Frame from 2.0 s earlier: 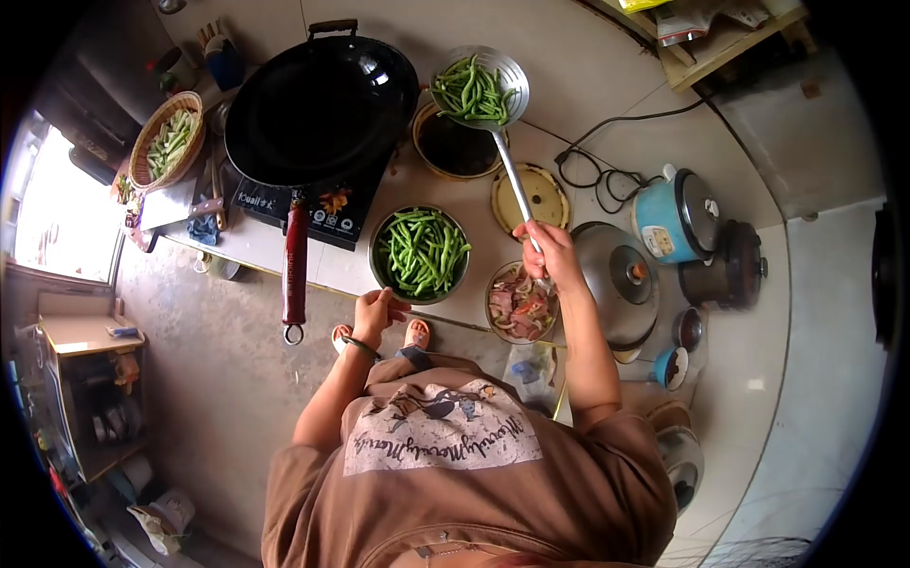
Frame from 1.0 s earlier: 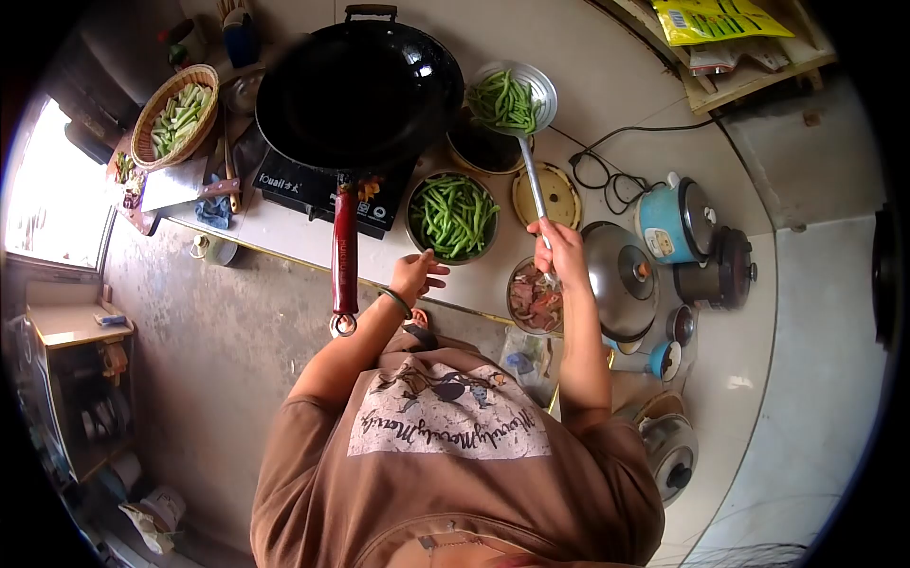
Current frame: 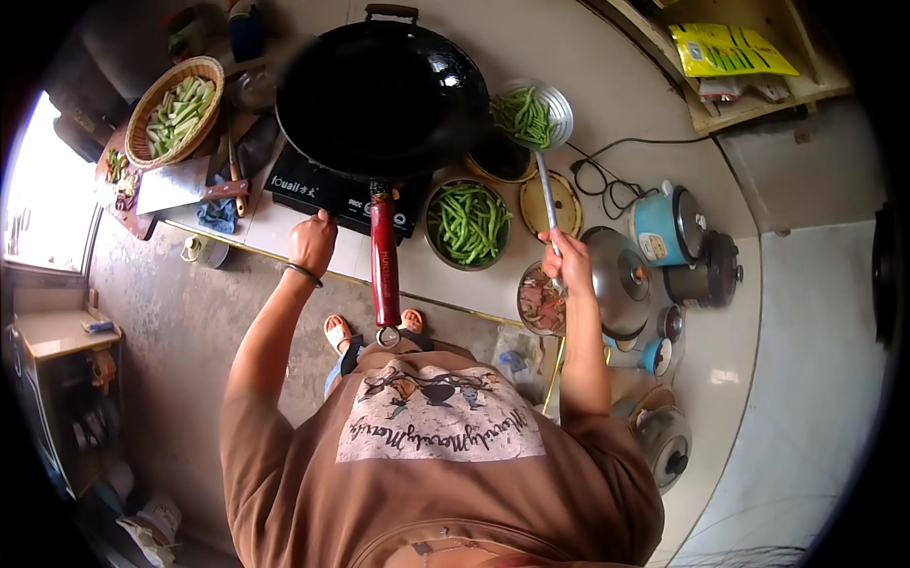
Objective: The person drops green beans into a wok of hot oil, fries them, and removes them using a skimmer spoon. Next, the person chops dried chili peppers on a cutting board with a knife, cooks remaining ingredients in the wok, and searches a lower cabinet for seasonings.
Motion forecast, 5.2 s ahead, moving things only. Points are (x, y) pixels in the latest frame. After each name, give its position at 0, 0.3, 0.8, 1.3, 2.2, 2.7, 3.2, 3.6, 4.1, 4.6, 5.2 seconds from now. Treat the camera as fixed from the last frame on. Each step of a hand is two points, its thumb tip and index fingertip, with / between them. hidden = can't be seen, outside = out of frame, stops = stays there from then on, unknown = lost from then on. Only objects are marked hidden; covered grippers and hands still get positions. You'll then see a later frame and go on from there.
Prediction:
metal skimmer spoon: (539, 153) (540, 153) (547, 162) (555, 177) (528, 233) (549, 223) (551, 158) (525, 152) (523, 161) (524, 169) (492, 203)
scoop of fried green beans: (522, 116) (525, 119) (529, 126) (533, 136) hidden hidden hidden hidden hidden hidden hidden
left hand: (332, 221)/(323, 225) (334, 216)/(325, 225) (333, 217)/(325, 226) (334, 216)/(325, 226) (335, 216)/(325, 228) (336, 216)/(325, 227) (336, 224)/(323, 235) (334, 257)/(329, 259) (337, 272)/(330, 280) (344, 297)/(333, 304) (313, 376)/(307, 380)
right hand: (558, 228)/(542, 237) (557, 229)/(543, 240) (561, 237)/(548, 247) (563, 263)/(551, 271) (545, 350)/(548, 354) (553, 339)/(550, 343) (554, 236)/(541, 245) (531, 221)/(519, 232) (528, 221)/(525, 229) (533, 220)/(531, 225) (466, 352)/(471, 343)

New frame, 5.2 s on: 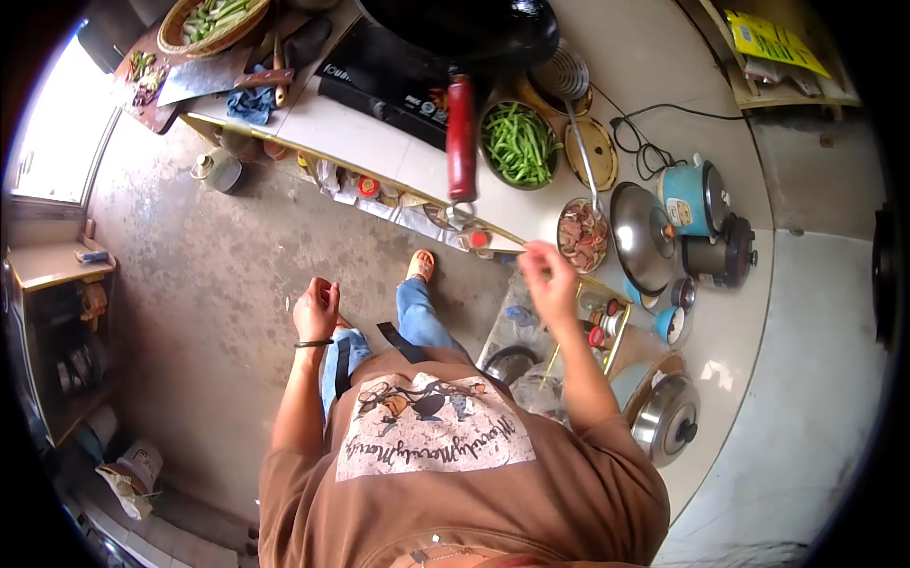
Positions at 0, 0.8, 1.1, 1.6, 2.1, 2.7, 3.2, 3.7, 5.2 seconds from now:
left hand: (335, 285)/(326, 290) (330, 370)/(326, 373) (331, 360)/(326, 362) (337, 295)/(332, 295) (342, 276)/(338, 278) (345, 275)/(340, 277) (343, 275)/(339, 278) (342, 284)/(337, 286) (289, 346)/(285, 351)
right hand: (525, 258)/(530, 249) (337, 231)/(345, 230) (382, 188)/(385, 182) (404, 112)/(408, 107) (403, 79)/(405, 73) (407, 69)/(407, 67) (418, 69)/(416, 68) (410, 95)/(409, 95) outside

